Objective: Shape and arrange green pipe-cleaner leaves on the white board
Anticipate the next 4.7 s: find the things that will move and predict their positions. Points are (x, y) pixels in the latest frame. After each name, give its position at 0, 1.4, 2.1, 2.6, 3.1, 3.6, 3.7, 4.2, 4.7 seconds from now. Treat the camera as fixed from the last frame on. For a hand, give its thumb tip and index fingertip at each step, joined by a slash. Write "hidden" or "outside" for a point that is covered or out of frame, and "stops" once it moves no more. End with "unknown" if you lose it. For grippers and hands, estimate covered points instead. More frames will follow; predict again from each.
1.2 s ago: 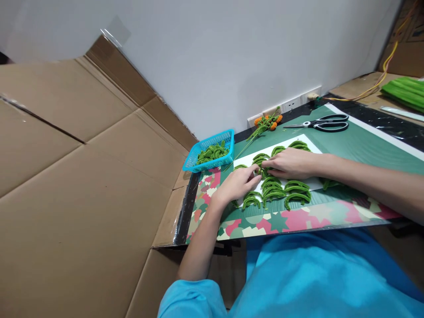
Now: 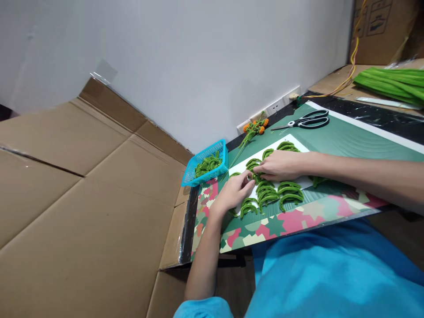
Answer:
green pipe-cleaner leaf: (254, 175) (254, 174) (255, 173) (254, 174) (254, 173) (251, 172) (250, 171) (249, 169) (243, 167)
left hand: (254, 182)/(252, 185) (255, 182)/(254, 184) (254, 181)/(252, 185) (253, 180)/(251, 185) (251, 179)/(252, 184) (248, 177)/(251, 179) (249, 177)/(252, 178) (250, 177)/(250, 175) (243, 170)/(242, 170)
right hand: (262, 175)/(260, 174) (262, 176)/(263, 174) (262, 175)/(263, 173) (262, 174)/(263, 173) (261, 172)/(263, 172) (257, 174)/(257, 173) (255, 176)/(254, 174) (253, 173)/(250, 173) (252, 168)/(246, 169)

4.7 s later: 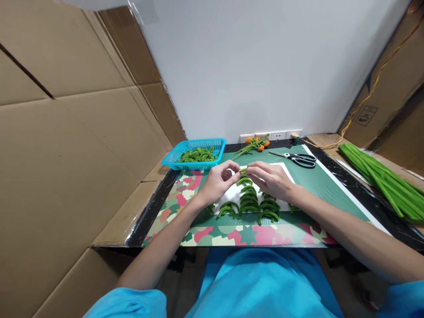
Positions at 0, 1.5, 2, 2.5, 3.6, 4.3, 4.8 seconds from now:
green pipe-cleaner leaf: (243, 171) (244, 172) (246, 175) (245, 177) (246, 188) stops
left hand: (243, 173)/(239, 173) (245, 176)/(242, 175) (244, 179)/(243, 178) (244, 181)/(245, 180) (244, 189)/(244, 191) (244, 193)/(243, 195) (242, 194)/(242, 196)
right hand: (250, 176)/(244, 174) (249, 176)/(247, 177) (248, 177)/(248, 179) (248, 178)/(249, 181) (247, 187)/(249, 191) (247, 190)/(250, 194) (247, 191)/(250, 195)

